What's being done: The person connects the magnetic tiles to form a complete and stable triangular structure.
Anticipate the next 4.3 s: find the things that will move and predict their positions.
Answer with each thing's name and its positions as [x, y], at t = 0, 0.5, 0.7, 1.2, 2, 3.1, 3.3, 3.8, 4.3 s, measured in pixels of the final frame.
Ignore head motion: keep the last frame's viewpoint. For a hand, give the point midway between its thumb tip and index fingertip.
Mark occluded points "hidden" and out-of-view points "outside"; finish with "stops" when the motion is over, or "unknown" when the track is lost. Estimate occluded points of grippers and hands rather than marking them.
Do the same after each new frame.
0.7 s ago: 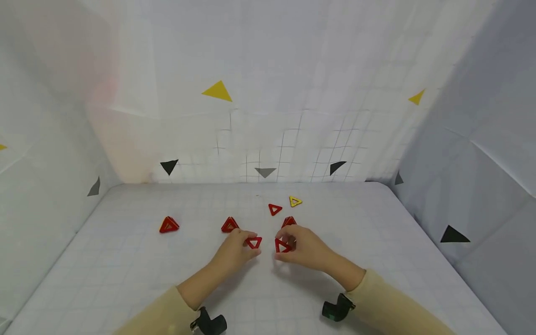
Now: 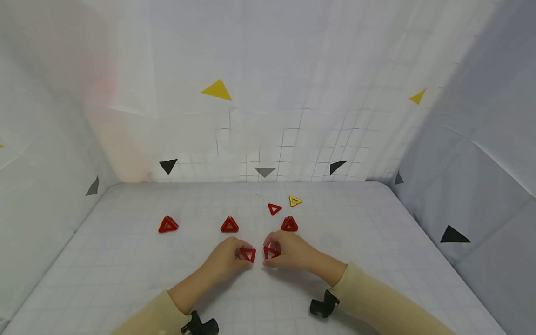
right hand: [269, 257] [270, 258] [272, 259] [268, 260] [268, 259] [302, 201] [300, 201] [296, 201] [300, 205]

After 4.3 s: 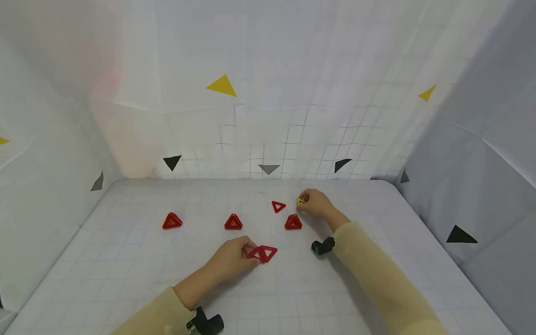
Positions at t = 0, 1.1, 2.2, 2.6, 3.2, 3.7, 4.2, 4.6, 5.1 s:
yellow triangular magnetic tile: [301, 201] [313, 218] [282, 251] [278, 252] [277, 252] [278, 253] [277, 252] [277, 249] [276, 245]
right hand: [304, 203] [314, 220] [283, 256] [282, 257] [279, 257] [282, 255] [281, 254] [281, 253] [278, 250]

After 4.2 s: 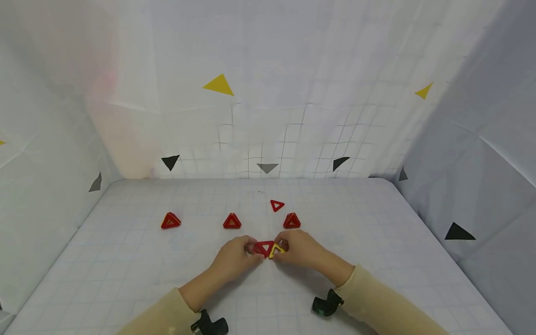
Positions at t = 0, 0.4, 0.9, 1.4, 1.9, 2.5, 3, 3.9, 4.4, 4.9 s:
yellow triangular magnetic tile: [276, 250] [275, 248] [274, 244] [263, 242] stops
right hand: [280, 253] [279, 251] [277, 248] [275, 244] [273, 244] [272, 246] [271, 249] [275, 252] [282, 226] [287, 204]

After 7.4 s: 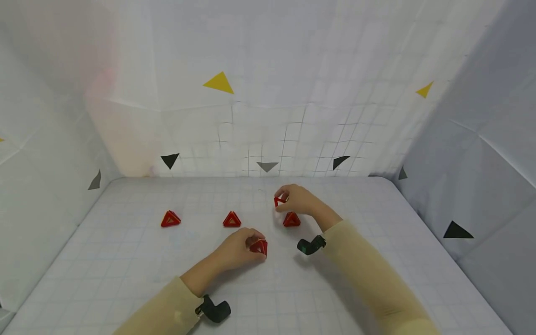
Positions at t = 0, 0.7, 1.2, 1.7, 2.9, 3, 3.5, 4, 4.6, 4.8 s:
red triangular magnetic tile: [279, 201] [280, 221] [280, 233] [276, 245] [273, 249] [273, 248] [271, 247] [266, 247] stops
right hand: [281, 204] [281, 225] [281, 237] [278, 250] [275, 252] [276, 252] [276, 251] stops

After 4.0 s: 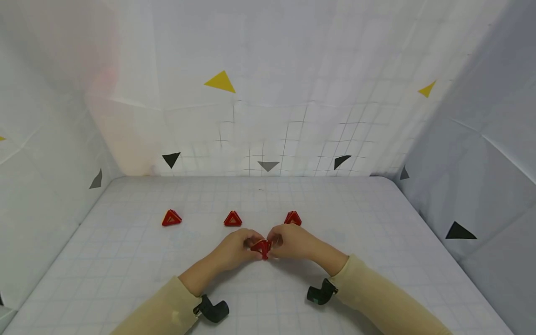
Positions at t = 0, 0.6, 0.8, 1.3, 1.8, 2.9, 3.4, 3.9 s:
red triangular magnetic tile: [259, 248] [259, 247] [259, 247] [259, 247] [260, 248] [286, 251] [309, 242] [324, 224]
red triangular magnetic tile: [264, 250] [263, 250] [263, 250] [263, 250] [263, 251] [289, 253] [311, 244] [327, 225]
yellow triangular magnetic tile: [261, 241] [263, 242] [264, 243] [265, 243] [265, 243] [285, 246] [308, 238] [322, 219]
red triangular magnetic tile: [267, 247] [265, 247] [265, 248] [265, 248] [266, 249] [291, 250] [313, 242] [329, 222]
left hand: [268, 249] [268, 249] [269, 249] [269, 249] [264, 249] [237, 239] [214, 224] [175, 213]
right hand: [274, 250] [272, 251] [272, 250] [272, 251] [270, 250] [292, 248] [316, 239] [330, 219]

